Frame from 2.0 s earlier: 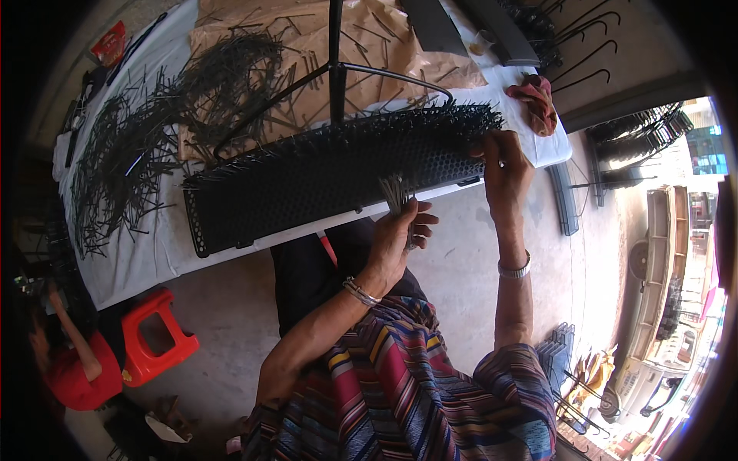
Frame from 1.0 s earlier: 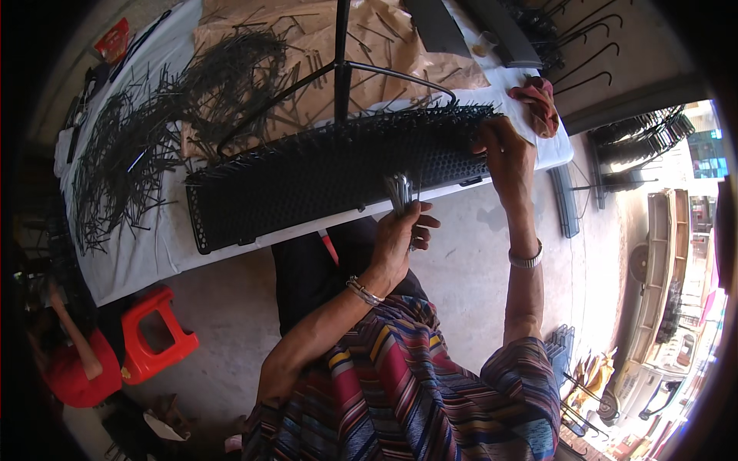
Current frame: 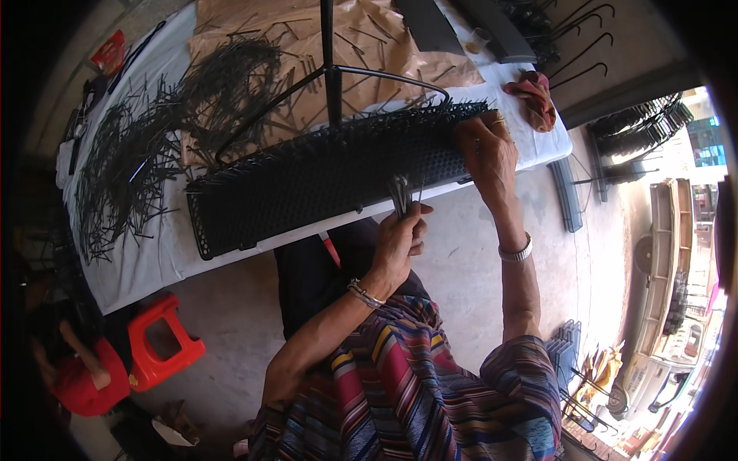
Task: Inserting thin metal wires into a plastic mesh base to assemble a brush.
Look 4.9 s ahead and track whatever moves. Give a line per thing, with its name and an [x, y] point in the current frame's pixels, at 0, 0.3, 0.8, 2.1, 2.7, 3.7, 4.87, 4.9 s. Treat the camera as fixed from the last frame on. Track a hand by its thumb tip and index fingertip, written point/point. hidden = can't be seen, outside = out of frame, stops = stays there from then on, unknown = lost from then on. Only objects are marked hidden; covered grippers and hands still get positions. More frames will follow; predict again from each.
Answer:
right hand: [466, 134]/[463, 129] [465, 132]/[463, 126] [466, 131]/[464, 117] [500, 149]/[498, 142] [477, 143]/[475, 134] [477, 140]/[476, 132] [472, 158]/[467, 148] [467, 165]/[462, 156]

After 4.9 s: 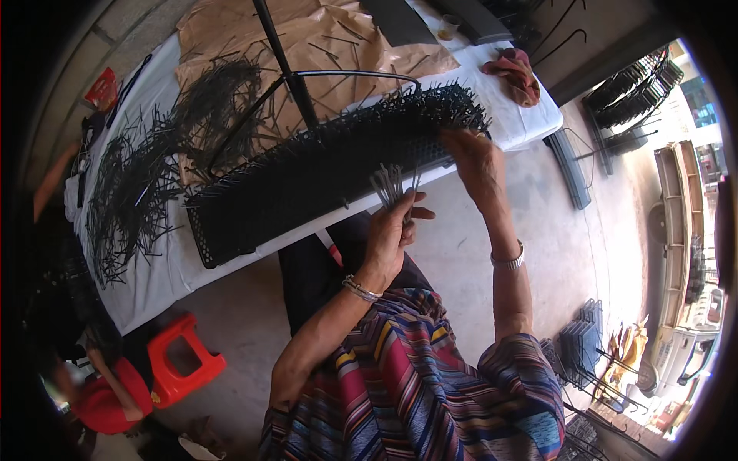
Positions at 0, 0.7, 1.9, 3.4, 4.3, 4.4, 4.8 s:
bundle of thin metal wires: [391, 187] [391, 186] [390, 184] [407, 190] [411, 194] [413, 195] [416, 198]
left hand: [410, 192]/[421, 200] [409, 191]/[421, 201] [403, 190]/[416, 199] [421, 197]/[431, 208] [424, 200]/[436, 212] [426, 202]/[437, 213] [431, 206]/[443, 218]
right hand: [445, 147]/[439, 139] [475, 127]/[477, 121] [479, 137]/[479, 135] [489, 133]/[487, 128] [464, 152]/[466, 143] [453, 174]/[451, 168] [448, 186]/[446, 189]

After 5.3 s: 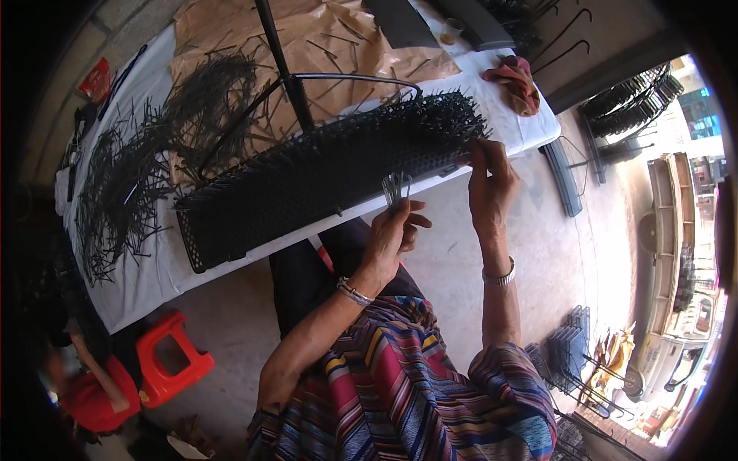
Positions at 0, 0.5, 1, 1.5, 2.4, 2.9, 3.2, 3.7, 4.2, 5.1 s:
bundle of thin metal wires: [395, 191] [393, 192] [400, 197] [397, 195] [403, 199] [407, 201] [407, 202] [409, 203] [405, 202] [399, 197]
thin metal wire: hidden hidden hidden hidden [432, 206] [470, 158] hidden hidden hidden hidden
thin metal wire: hidden hidden hidden hidden hidden hidden hidden [428, 195] [426, 199] [451, 153]
left hand: [406, 198]/[423, 209] [403, 200]/[419, 211] [410, 202]/[426, 217] [407, 201]/[426, 215] [417, 206]/[430, 220] [416, 209]/[431, 220] [417, 209]/[429, 219] [420, 211]/[433, 216] [420, 210]/[436, 217] [405, 198]/[427, 210]
right hand: [475, 148]/[475, 143] [464, 141]/[462, 136] [455, 143]/[456, 136] [452, 141]/[451, 128] [449, 187]/[445, 184] [483, 147]/[482, 144] [465, 142]/[465, 138] [446, 176]/[445, 176] [442, 188]/[439, 190] [469, 144]/[469, 142]

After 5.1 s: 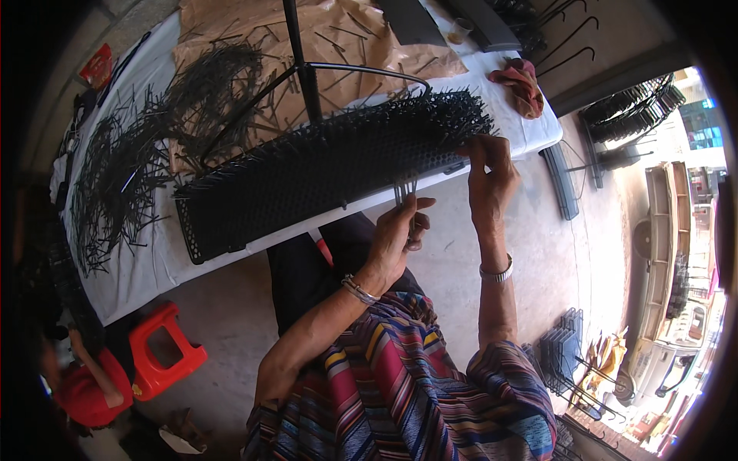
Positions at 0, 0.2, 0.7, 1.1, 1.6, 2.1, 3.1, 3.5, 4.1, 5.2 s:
bundle of thin metal wires: [405, 192] [406, 194] [405, 195] [405, 194] [409, 201] [389, 189] [399, 194] [399, 197] [405, 198] [403, 187]
thin metal wire: hidden hidden hidden [420, 188] [430, 200] [447, 181] [457, 151] hidden hidden hidden
left hand: [411, 194]/[432, 207] [414, 198]/[432, 209] [414, 198]/[432, 206] [417, 201]/[433, 208] [425, 209]/[436, 221] [405, 189]/[424, 200] [409, 198]/[428, 209] [411, 202]/[427, 210] [416, 203]/[433, 215] [413, 193]/[428, 203]
right hand: [477, 143]/[477, 141] [473, 148]/[475, 145] [456, 140]/[456, 135] [451, 162]/[452, 147] [443, 190]/[438, 193] [485, 166]/[481, 165] [475, 146]/[470, 141] [469, 144]/[464, 140] [467, 147]/[463, 138] [482, 155]/[485, 150]

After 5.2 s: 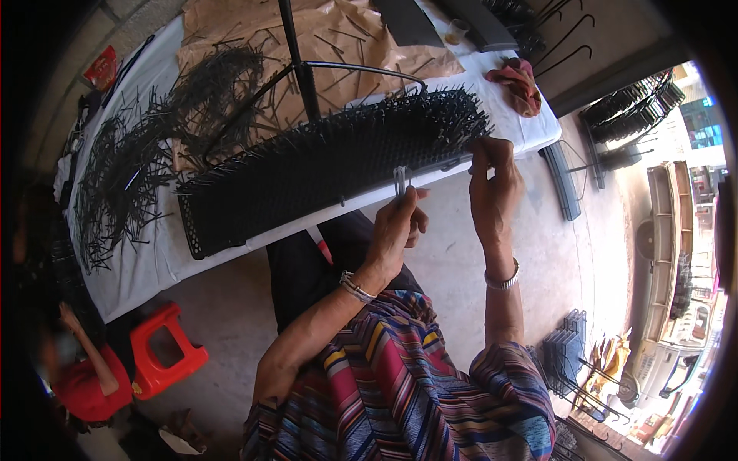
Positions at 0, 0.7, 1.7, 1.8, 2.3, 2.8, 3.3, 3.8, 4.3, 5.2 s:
thin metal wire: hidden hidden hidden hidden [428, 181] [428, 184] [426, 188] [449, 143] hidden hidden
left hand: [411, 189]/[427, 199] [416, 195]/[432, 208] [402, 189]/[419, 203] [406, 191]/[423, 207] [418, 192]/[437, 203] [417, 196]/[437, 207] [421, 196]/[441, 211] [403, 179]/[428, 202] [404, 182]/[420, 205] [403, 185]/[426, 198]
right hand: [478, 150]/[481, 145] [459, 143]/[457, 137] [472, 141]/[473, 136] [467, 143]/[467, 137] [453, 149]/[451, 143] [449, 147]/[447, 134] [437, 177]/[433, 175] [472, 128]/[470, 125] [460, 126]/[459, 123] [458, 119]/[456, 115]

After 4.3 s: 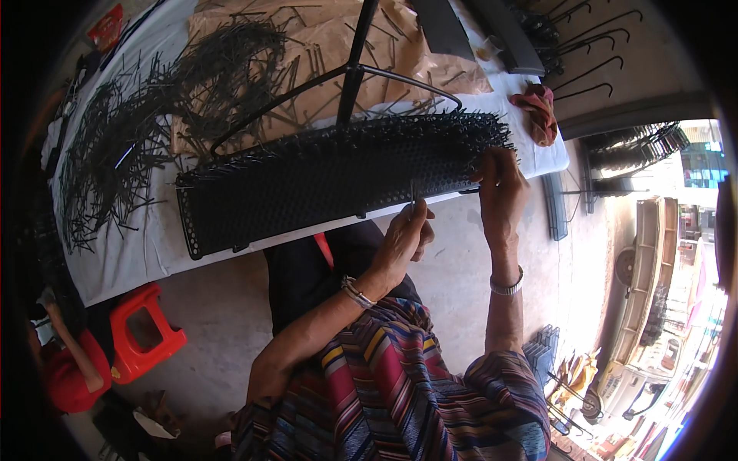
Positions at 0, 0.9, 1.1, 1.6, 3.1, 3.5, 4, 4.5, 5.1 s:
bundle of thin metal wires: [413, 192] [420, 200] [416, 197] [418, 197] [404, 193] [412, 202] [412, 207] [412, 209] [423, 208]
thin metal wire: hidden hidden hidden [427, 193] [437, 206] hidden hidden hidden hidden
left hand: [424, 202]/[434, 225] [424, 206]/[441, 220] [425, 208]/[441, 221] [425, 207]/[443, 221] [417, 199]/[437, 210] [421, 205]/[442, 227] [421, 213]/[443, 234] [422, 213]/[444, 233] [432, 216]/[452, 234]
right hand: [490, 156]/[488, 153] [488, 149]/[488, 144] [488, 148]/[489, 143] [484, 150]/[481, 143] [464, 184]/[459, 184] [489, 145]/[488, 141] [481, 140]/[483, 139] [464, 128]/[466, 125] [465, 133]/[459, 125]

